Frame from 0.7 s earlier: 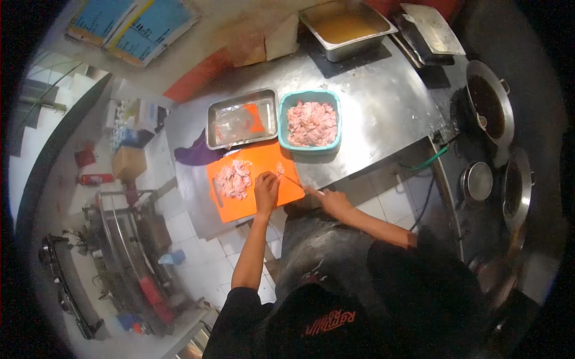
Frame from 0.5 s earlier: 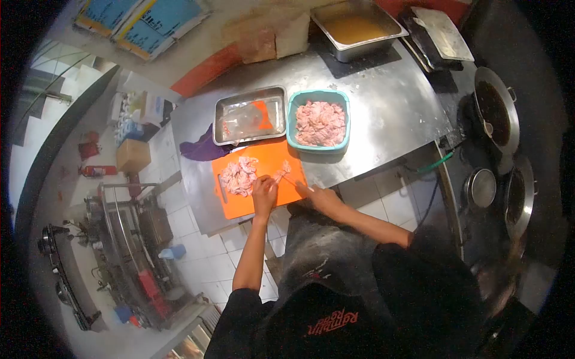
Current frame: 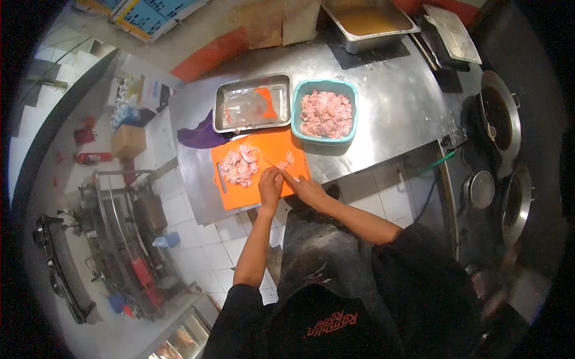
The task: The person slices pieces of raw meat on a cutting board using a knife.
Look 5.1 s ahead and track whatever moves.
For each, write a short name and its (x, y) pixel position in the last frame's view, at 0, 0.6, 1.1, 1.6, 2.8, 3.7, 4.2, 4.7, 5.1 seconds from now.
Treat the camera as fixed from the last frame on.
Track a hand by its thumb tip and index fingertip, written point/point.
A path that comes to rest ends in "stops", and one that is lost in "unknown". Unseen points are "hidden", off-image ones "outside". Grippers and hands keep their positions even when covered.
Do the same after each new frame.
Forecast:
kitchen knife with pale handle: (280, 171) (290, 179) (299, 188) (306, 189) (279, 179) (293, 192) (307, 176) (348, 175) (362, 164)
strip of raw meat: (280, 166) (281, 168) (281, 168) (280, 169) (278, 171) (281, 170) (289, 163) (288, 154) (323, 113)
left hand: (281, 173)/(279, 171) (280, 175)/(279, 171) (280, 175)/(279, 173) (277, 179)/(275, 175) (276, 179)/(273, 176) (276, 182)/(274, 179) (283, 170)/(282, 156) (291, 161)/(293, 156) (304, 133)/(307, 122)
right hand: (301, 187)/(285, 171) (308, 196)/(293, 178) (310, 200)/(297, 181) (321, 207)/(306, 188) (296, 201)/(283, 181) (306, 209)/(292, 189) (315, 189)/(312, 168) (353, 196)/(354, 175) (366, 187)/(367, 167)

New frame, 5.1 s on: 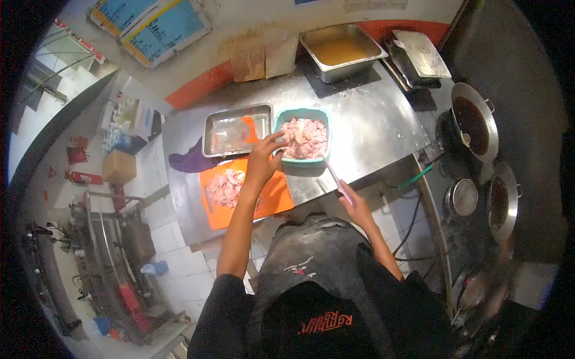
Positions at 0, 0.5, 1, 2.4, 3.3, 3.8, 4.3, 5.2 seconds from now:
kitchen knife with pale handle: (337, 180) (320, 181) (283, 203) (286, 197) (277, 198) (290, 216) (273, 212) (265, 200)
thin strip of raw meat: hidden (254, 199) (260, 201) (266, 196) (273, 190) (273, 190) (268, 193) (267, 195)
left hand: (281, 151)/(284, 141) (260, 200)/(257, 200) (253, 206)/(249, 204) (252, 209)/(251, 207) (271, 196)/(271, 194) (270, 196)/(269, 192) (262, 204)/(260, 200) (262, 203)/(261, 200)
right hand: (342, 200)/(342, 182) (328, 200)/(327, 180) (295, 216)/(285, 199) (297, 215)/(289, 197) (290, 219)/(280, 198) (305, 239)/(295, 217) (286, 232)/(277, 211) (280, 225)/(271, 203)

